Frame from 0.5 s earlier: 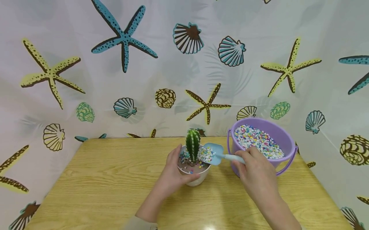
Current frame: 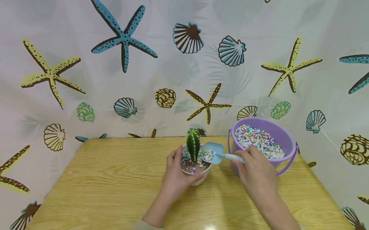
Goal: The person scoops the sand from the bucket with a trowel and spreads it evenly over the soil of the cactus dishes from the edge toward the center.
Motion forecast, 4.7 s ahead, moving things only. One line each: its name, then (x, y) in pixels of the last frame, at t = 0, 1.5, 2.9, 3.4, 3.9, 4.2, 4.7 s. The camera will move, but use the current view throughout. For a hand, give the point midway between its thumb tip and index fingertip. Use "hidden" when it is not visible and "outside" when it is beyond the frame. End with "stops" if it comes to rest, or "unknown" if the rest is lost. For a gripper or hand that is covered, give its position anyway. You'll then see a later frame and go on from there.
light blue plastic trowel: (221, 155) (220, 154) (220, 153) (225, 150) (239, 144) (252, 140) (272, 135)
right hand: (219, 154) (219, 153) (220, 151) (227, 150) (242, 147) (254, 143) (271, 138)

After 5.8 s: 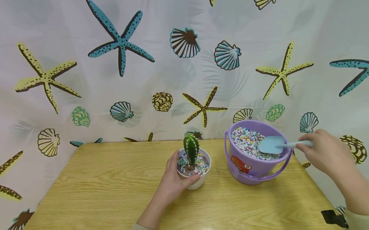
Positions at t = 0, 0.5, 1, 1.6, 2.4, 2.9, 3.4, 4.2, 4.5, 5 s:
light blue plastic trowel: (281, 146) (279, 149) (274, 149) (267, 146) (263, 145) (263, 144) (264, 143) (264, 142) stops
right hand: (278, 142) (275, 143) (268, 145) (259, 143) (256, 141) (257, 141) (258, 141) (260, 141) stops

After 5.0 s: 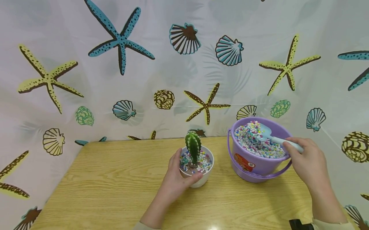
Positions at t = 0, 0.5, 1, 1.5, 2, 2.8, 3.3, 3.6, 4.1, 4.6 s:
light blue plastic trowel: (269, 137) (270, 136) (271, 138) (270, 137) (261, 139) (240, 150) (231, 156) (229, 158) (226, 160) (224, 160)
right hand: (266, 139) (266, 138) (268, 138) (267, 139) (261, 140) (243, 147) (233, 152) (231, 153) (225, 156) (223, 156)

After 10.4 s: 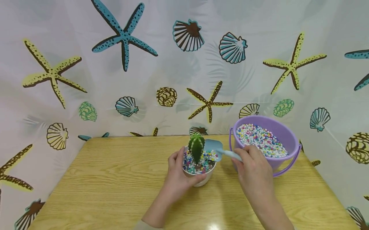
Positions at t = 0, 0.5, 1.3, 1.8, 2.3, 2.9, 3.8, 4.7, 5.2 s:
light blue plastic trowel: (220, 151) (220, 151) (220, 150) (220, 150) (220, 150) (223, 147) (247, 135) (273, 135) (281, 137)
right hand: (219, 150) (218, 150) (218, 150) (218, 150) (218, 150) (222, 148) (248, 139) (274, 135) (279, 134)

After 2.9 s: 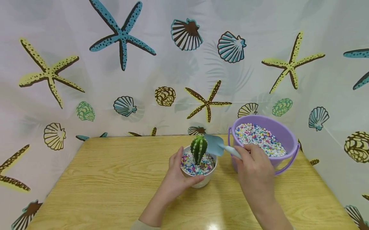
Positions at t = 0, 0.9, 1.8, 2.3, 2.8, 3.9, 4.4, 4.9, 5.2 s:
light blue plastic trowel: (222, 147) (246, 135) (272, 135) (280, 136) (275, 141) (262, 138) (261, 136) stops
right hand: (221, 147) (247, 139) (272, 134) (277, 133) (273, 136) (259, 135) (257, 133) (259, 134) (260, 134)

